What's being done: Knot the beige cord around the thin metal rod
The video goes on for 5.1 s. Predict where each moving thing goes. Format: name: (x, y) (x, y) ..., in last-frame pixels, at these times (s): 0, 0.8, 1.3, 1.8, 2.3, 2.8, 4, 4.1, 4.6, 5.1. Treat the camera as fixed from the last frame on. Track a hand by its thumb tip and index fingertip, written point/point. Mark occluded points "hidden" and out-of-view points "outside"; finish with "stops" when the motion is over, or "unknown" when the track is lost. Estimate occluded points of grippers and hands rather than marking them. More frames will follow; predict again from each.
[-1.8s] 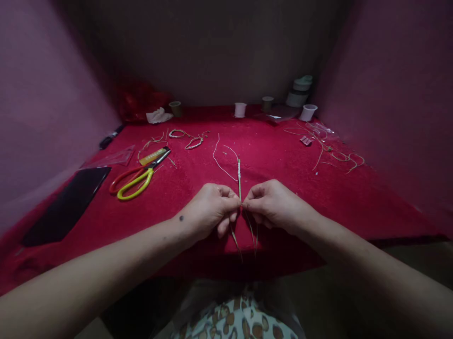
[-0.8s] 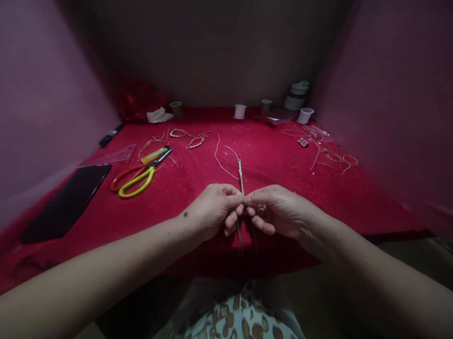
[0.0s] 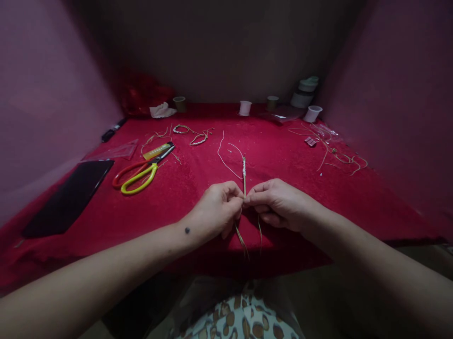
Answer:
left hand: (243, 202)/(244, 203) (256, 234)/(254, 241) (244, 197)/(245, 203) (248, 200)/(242, 207) (241, 200)/(241, 202) (239, 189)/(243, 192) (248, 197)/(242, 203) (249, 196)/(242, 206) (252, 196)/(244, 201) (250, 196)/(243, 205)
right hand: (244, 202)/(259, 203) (246, 201)/(257, 204) (248, 203)/(261, 204) (248, 200)/(261, 203) (248, 200)/(260, 203) (246, 200)/(258, 203) (249, 204)/(255, 206) (255, 204)/(256, 210) (235, 290)/(243, 309) (250, 202)/(250, 209)

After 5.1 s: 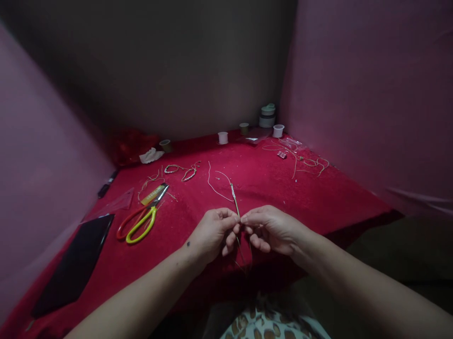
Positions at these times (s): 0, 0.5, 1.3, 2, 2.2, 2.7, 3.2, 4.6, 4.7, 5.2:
left hand: (242, 217)/(238, 225) (242, 219)/(237, 225) (233, 218)/(232, 226) (275, 306)/(282, 319) (237, 231)/(240, 234) (239, 223)/(237, 228) (241, 219)/(235, 232) (245, 222)/(242, 226) stops
right hand: (243, 222)/(244, 228) (241, 223)/(248, 224) (241, 224)/(245, 221) (241, 225)/(252, 220) (242, 224)/(254, 219) (243, 224)/(252, 221) (242, 224)/(253, 220) (248, 250)/(245, 259) (248, 284)/(246, 289) (244, 229)/(243, 233)

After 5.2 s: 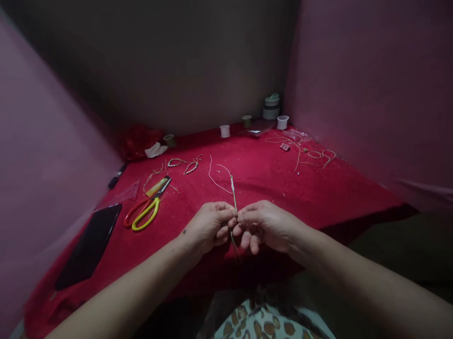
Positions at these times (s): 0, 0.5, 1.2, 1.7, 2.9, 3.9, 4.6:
left hand: (240, 212)/(236, 216) (239, 215)/(236, 219) (234, 214)/(232, 222) (233, 215)/(232, 219) (241, 240)/(245, 238) (237, 213)/(237, 224) (229, 217)/(228, 223)
right hand: (239, 220)/(238, 224) (238, 218)/(244, 219) (233, 215)/(245, 212) (234, 215)/(244, 212) (236, 213)/(246, 212) (240, 214)/(251, 213) (239, 214)/(252, 212)

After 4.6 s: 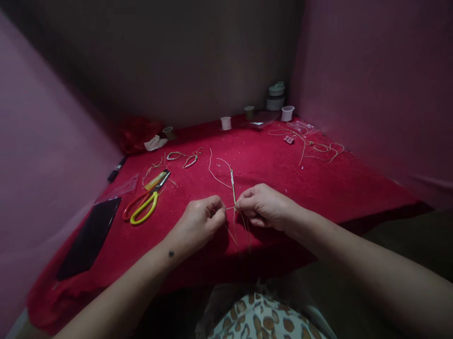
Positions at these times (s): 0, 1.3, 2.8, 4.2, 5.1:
left hand: (227, 213)/(225, 219) (241, 211)/(238, 215) (241, 208)/(236, 211) (240, 209)/(237, 220) (234, 211)/(231, 215)
right hand: (238, 210)/(252, 208) (239, 210)/(251, 212) (238, 219)/(237, 227) (241, 211)/(242, 215) (237, 215)/(241, 212)

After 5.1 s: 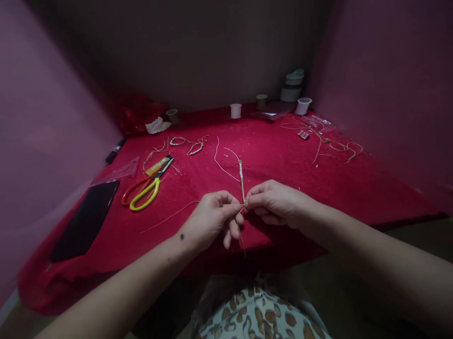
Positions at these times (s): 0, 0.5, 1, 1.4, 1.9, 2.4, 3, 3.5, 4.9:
left hand: (244, 205)/(240, 210) (247, 217)/(247, 226) outside (248, 201)/(249, 205) (250, 206)/(247, 210) (251, 204)/(248, 208) (251, 203)/(248, 210) (249, 207)/(246, 210) (234, 206)/(233, 216)
right hand: (247, 210)/(252, 207) (249, 209)/(254, 208) (248, 209)/(259, 209) (245, 208)/(258, 210) (253, 211)/(255, 214) (257, 253)/(253, 266) (246, 207)/(250, 215) (247, 207)/(253, 213) (244, 208)/(253, 208)

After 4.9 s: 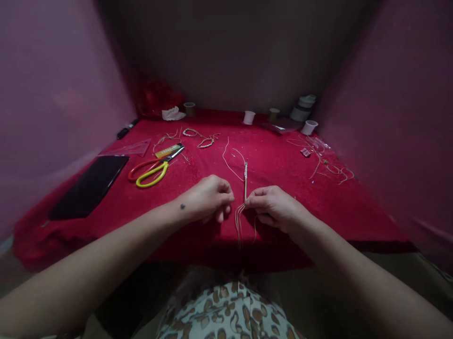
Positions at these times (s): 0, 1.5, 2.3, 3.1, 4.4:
left hand: (236, 200)/(234, 208) (270, 318)/(269, 318) (252, 207)/(249, 217) (250, 197)/(253, 202) (256, 201)/(250, 208)
right hand: (245, 204)/(253, 205) (250, 206)/(260, 205) (251, 203)/(261, 204) (248, 202)/(257, 205) (250, 259)/(246, 273)

